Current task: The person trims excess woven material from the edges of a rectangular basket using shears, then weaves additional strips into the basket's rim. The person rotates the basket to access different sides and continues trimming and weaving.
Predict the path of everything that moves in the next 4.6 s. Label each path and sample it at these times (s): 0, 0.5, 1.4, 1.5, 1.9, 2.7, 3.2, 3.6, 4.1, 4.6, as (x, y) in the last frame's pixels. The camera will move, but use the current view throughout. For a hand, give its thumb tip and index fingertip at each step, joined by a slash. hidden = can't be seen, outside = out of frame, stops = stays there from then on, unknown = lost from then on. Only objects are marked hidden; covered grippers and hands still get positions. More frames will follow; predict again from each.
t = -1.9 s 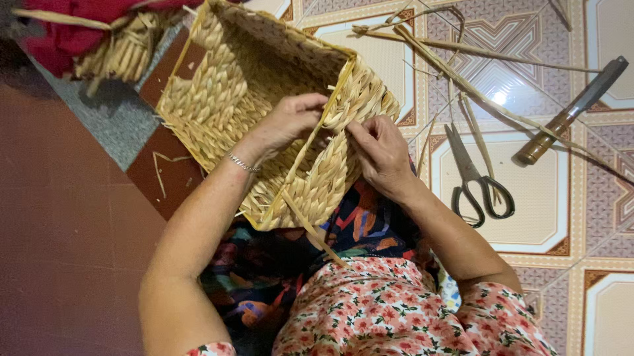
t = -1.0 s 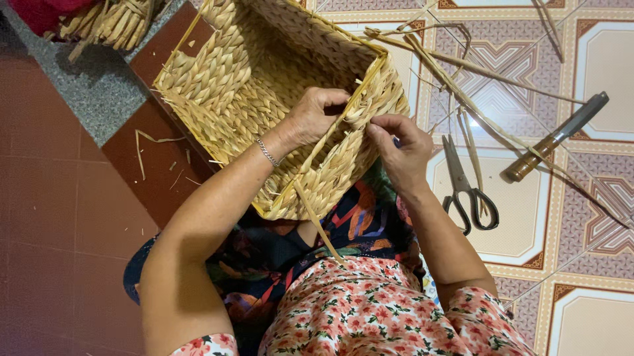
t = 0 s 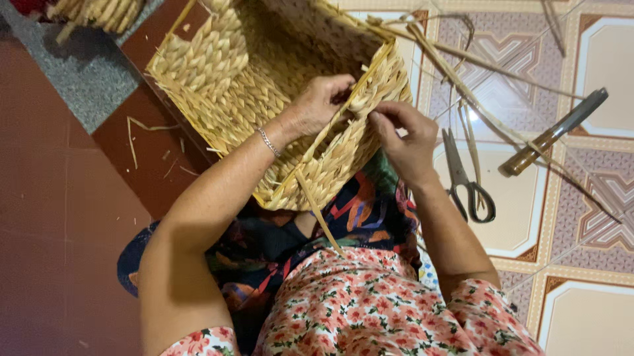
short dried weaving strip: (363, 113) (376, 127) (355, 122) (353, 119) (364, 122) (357, 119) (362, 122) (367, 117) (366, 125) (367, 141)
left hand: (363, 112)/(361, 103) (342, 119)/(340, 117) (340, 126)/(335, 86) (338, 126)/(334, 87) (341, 117)/(346, 113) (342, 108)/(347, 101) (348, 122)/(355, 118) (348, 119)/(350, 111) (336, 108)/(347, 94) (353, 128)/(356, 82)
right hand: (374, 114)/(375, 108) (399, 152)/(390, 144) (370, 137)/(383, 153) (365, 123)/(375, 143) (405, 126)/(404, 131) (378, 137)/(363, 126) (373, 137)/(365, 127) (367, 129)/(376, 120) (370, 139)/(379, 147) (377, 157)/(385, 159)

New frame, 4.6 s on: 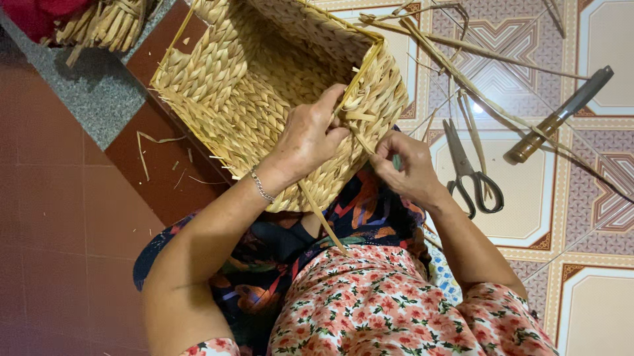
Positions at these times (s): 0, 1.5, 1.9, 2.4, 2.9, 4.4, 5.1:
short dried weaving strip: (363, 141) (354, 171) (354, 166) (341, 150) (336, 144) (336, 127) (334, 127)
left hand: (346, 130)/(346, 84) (342, 136)/(339, 138) (347, 137)/(337, 135) (342, 143)/(342, 135) (320, 130)/(345, 112) (333, 133)/(336, 122) (337, 136)/(340, 122)
right hand: (374, 156)/(383, 158) (349, 160)/(360, 176) (351, 169)/(359, 180) (372, 162)/(360, 153) (356, 145)/(348, 126) (358, 157)/(346, 145) (364, 157)/(354, 146)

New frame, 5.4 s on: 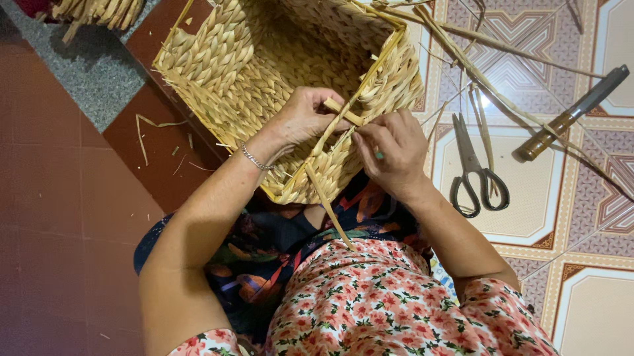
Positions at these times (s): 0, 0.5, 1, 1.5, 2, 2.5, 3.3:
short dried weaving strip: (344, 112) (346, 110) (362, 146) (365, 157) (357, 141) (355, 135) (347, 117)
left hand: (349, 126)/(348, 114) (344, 115)/(349, 101) (341, 114)/(349, 99) (350, 146)/(352, 105) (340, 135)/(354, 115) (352, 146)/(354, 131) (337, 118)/(341, 115)
right hand: (358, 132)/(368, 131) (365, 137)/(372, 136) (379, 168)/(382, 169) (374, 158)/(370, 154) (356, 159)/(365, 162) (360, 146)/(363, 135) (355, 131)/(354, 123)

